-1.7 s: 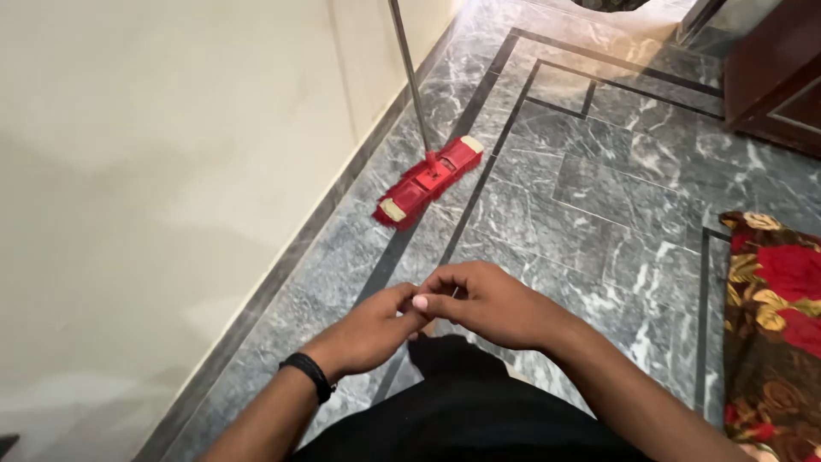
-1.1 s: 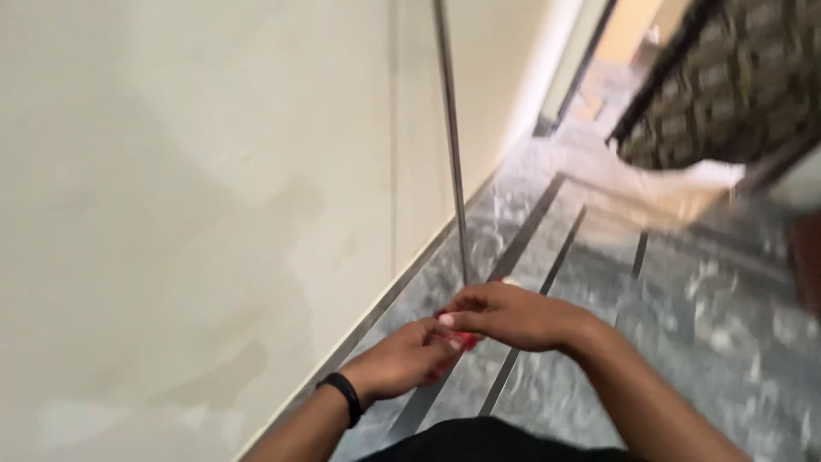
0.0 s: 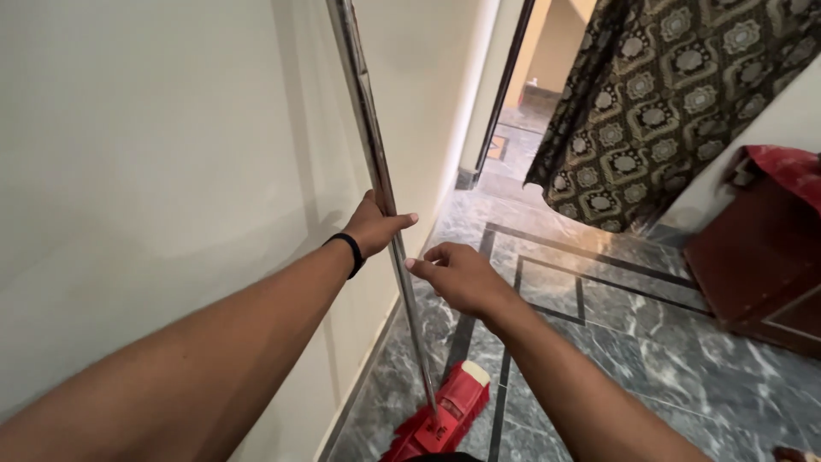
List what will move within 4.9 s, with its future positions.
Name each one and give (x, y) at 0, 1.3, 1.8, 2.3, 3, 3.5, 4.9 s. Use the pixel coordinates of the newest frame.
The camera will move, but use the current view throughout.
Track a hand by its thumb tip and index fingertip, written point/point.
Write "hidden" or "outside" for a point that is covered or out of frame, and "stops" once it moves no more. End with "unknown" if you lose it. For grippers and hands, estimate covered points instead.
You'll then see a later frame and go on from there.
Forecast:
red flat mop with metal pole and blue grip: (436, 417) (418, 395) (433, 417) outside outside (664, 419) (682, 399)
left hand: (416, 217)/(391, 203) (611, 451)/(600, 428) outside outside outside outside outside
right hand: (409, 262)/(424, 271) outside unknown

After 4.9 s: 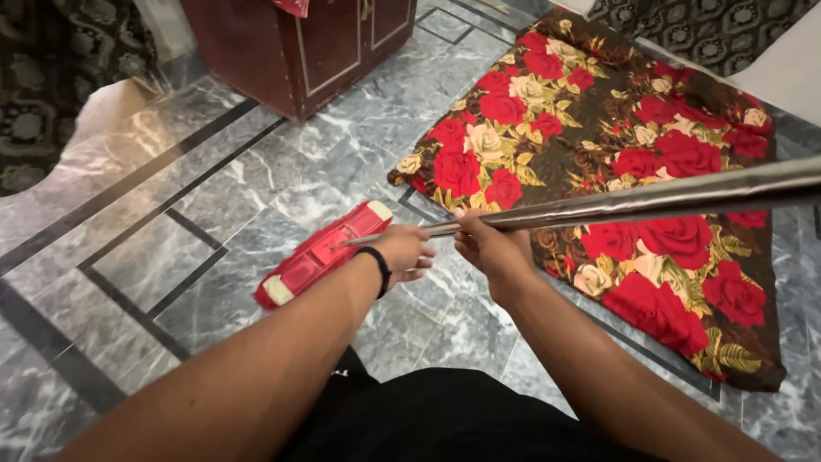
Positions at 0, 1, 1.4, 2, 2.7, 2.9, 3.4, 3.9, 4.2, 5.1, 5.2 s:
red flat mop with metal pole and blue grip: (333, 249) (331, 87) outside outside outside outside outside outside outside outside outside
left hand: (425, 238)/(433, 239) (431, 100)/(431, 101) (450, 16)/(455, 18) outside outside outside outside outside outside outside outside
right hand: (459, 217)/(466, 219) (493, 10)/(469, 43) outside outside outside outside outside outside outside outside outside

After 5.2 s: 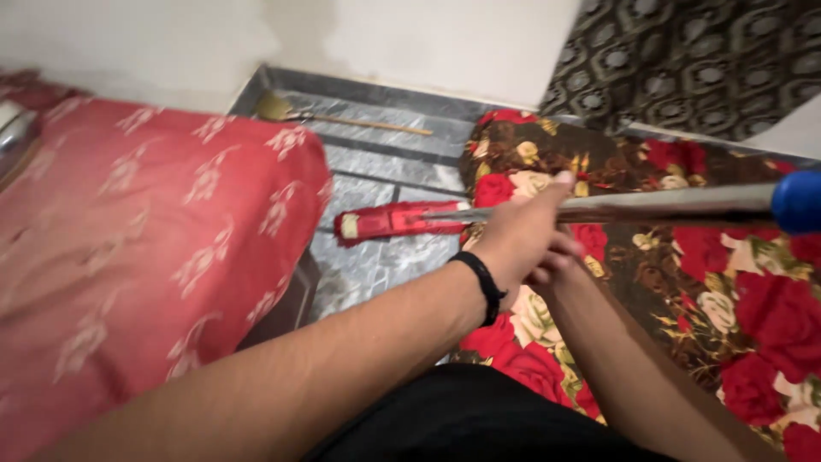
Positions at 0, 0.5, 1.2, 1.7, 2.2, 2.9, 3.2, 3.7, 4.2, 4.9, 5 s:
red flat mop with metal pole and blue grip: (410, 218) (398, 244) (381, 280) (358, 292) (350, 306) (356, 283) (368, 266) (365, 274) (362, 268) (373, 250) (375, 260)
left hand: (566, 176)/(572, 216) (570, 217)/(579, 242) (523, 298)/(538, 318) (491, 357)/(503, 363) (475, 422)/(484, 432) (446, 414)/(456, 430) (448, 398)/(456, 403) (439, 377)/(443, 396) (432, 381)/(439, 437) (457, 421)/(468, 459) (481, 442)/outside
right hand: (521, 215)/(496, 225) (507, 219)/(477, 225) (521, 288)/(474, 303) (492, 343)/(482, 387) (467, 418)/(447, 447) (432, 420)/outside (432, 409)/outside (437, 431)/(425, 429) (432, 385)/(433, 377) (435, 356)/(432, 370) (439, 370)/(434, 384)

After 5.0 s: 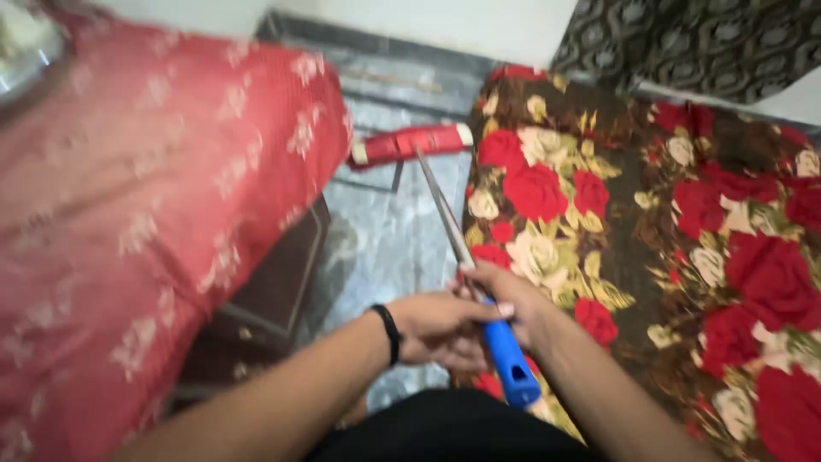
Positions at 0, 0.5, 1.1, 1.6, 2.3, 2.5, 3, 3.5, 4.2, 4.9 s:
red flat mop with metal pole and blue grip: (414, 145) (431, 129) (414, 132) (417, 136) (418, 133) (418, 134) (426, 142) (429, 137) (455, 101) (457, 79)
left hand: (511, 307)/(517, 342) (522, 308)/(511, 327) (517, 300)/(506, 319) (515, 301)/(504, 317) (511, 297)/(500, 310) (510, 298)/(500, 311) (516, 304)/(506, 323) (518, 303)/(498, 287) (484, 203)/(490, 214) (483, 156)/(489, 170)
right hand: (466, 262)/(460, 275) (477, 263)/(473, 272) (469, 258)/(467, 278) (470, 256)/(466, 275) (469, 253)/(461, 271) (468, 256)/(461, 274) (474, 263)/(466, 280) (471, 251)/(473, 274) (489, 205)/(468, 228) (488, 158)/(474, 174)

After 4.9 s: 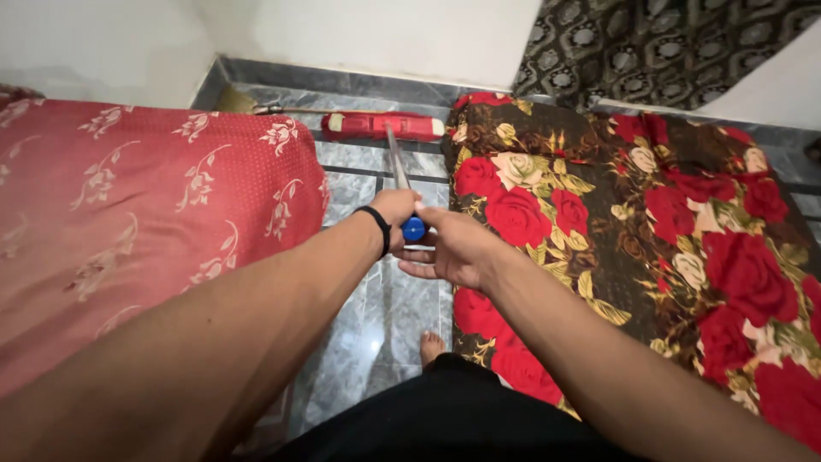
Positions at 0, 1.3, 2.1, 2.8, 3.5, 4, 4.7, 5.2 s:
red flat mop with metal pole and blue grip: (387, 126) (382, 102) (354, 66) (321, 66) (257, 99) (257, 85) (281, 86) (284, 43)
left hand: (423, 195)/(430, 209) (444, 230)/(443, 227) (435, 138)/(423, 139) (406, 133)/(397, 138) (315, 166)/(332, 176) (349, 160)/(359, 165) (380, 135)/(387, 140) (389, 101)/(389, 114)
right hand: (417, 206)/(406, 222) (413, 192)/(405, 225) (407, 137)/(407, 154) (374, 137)/(378, 137) (332, 158)/(333, 171) (372, 147)/(370, 160) (407, 144)/(402, 162) (424, 78)/(417, 97)

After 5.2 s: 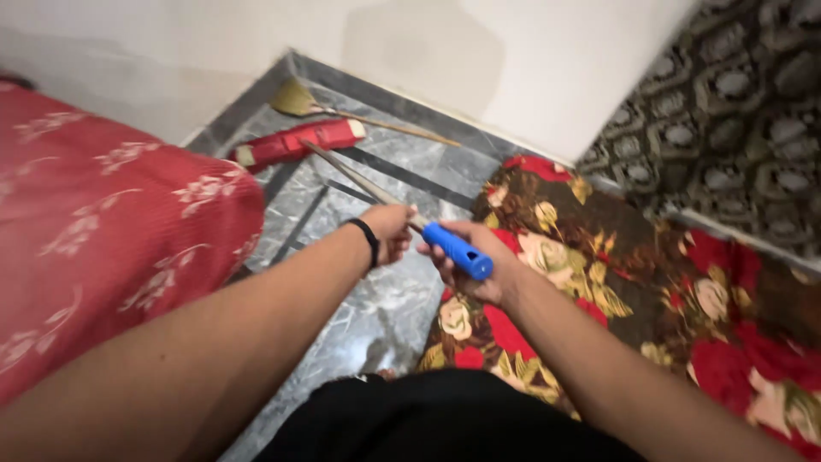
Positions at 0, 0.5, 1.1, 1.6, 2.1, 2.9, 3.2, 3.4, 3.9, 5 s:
red flat mop with metal pole and blue grip: (304, 141) (347, 101) (432, 122) (407, 140) (354, 137) (410, 167) (455, 191) (486, 211) (496, 230) (316, 164)
left hand: (416, 211)/(411, 228) (445, 179)/(449, 194) (537, 172)/(542, 180) (491, 176)/(496, 181) (449, 144)/(468, 152) (491, 182)/(505, 182) (547, 208)/(563, 207) (582, 231)/(598, 232) (613, 263)/(631, 262) (410, 206)/(430, 219)
right hand: (448, 220)/(433, 238) (485, 183)/(470, 182) (606, 165)/(581, 170) (561, 180)/(536, 186) (466, 132)/(478, 139) (507, 186)/(527, 196) (563, 209)/(587, 222) (605, 231)/(629, 249) (650, 278)/(636, 287) (424, 206)/(441, 225)

